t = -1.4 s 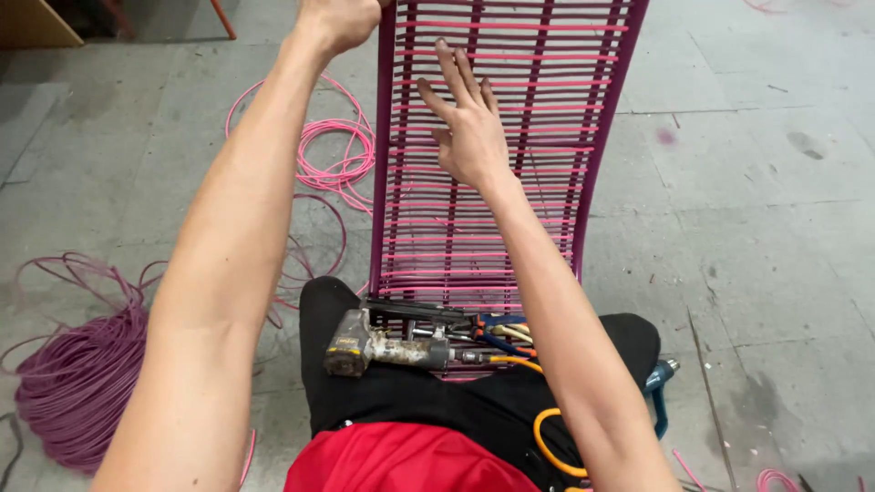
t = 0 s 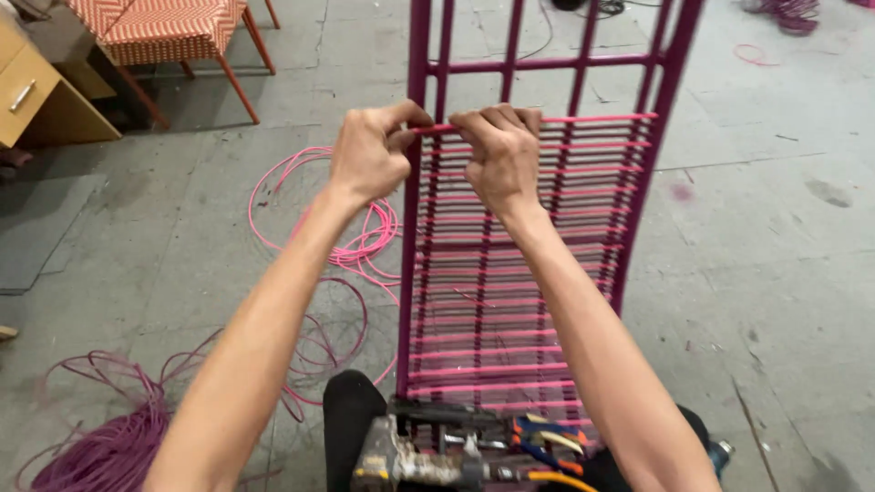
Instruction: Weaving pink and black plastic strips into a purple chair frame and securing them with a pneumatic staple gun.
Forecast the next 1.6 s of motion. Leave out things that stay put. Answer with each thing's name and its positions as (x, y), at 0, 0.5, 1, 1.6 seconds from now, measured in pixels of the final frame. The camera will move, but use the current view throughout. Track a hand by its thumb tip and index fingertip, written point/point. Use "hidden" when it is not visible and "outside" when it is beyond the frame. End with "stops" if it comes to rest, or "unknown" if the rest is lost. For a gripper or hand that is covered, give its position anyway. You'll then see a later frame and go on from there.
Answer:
pink plastic strip: (437, 130) (441, 134) (443, 140) (424, 149)
right hand: (469, 130)/(456, 117) (479, 138)/(461, 130) (481, 143)/(459, 130) (458, 155)/(460, 130)

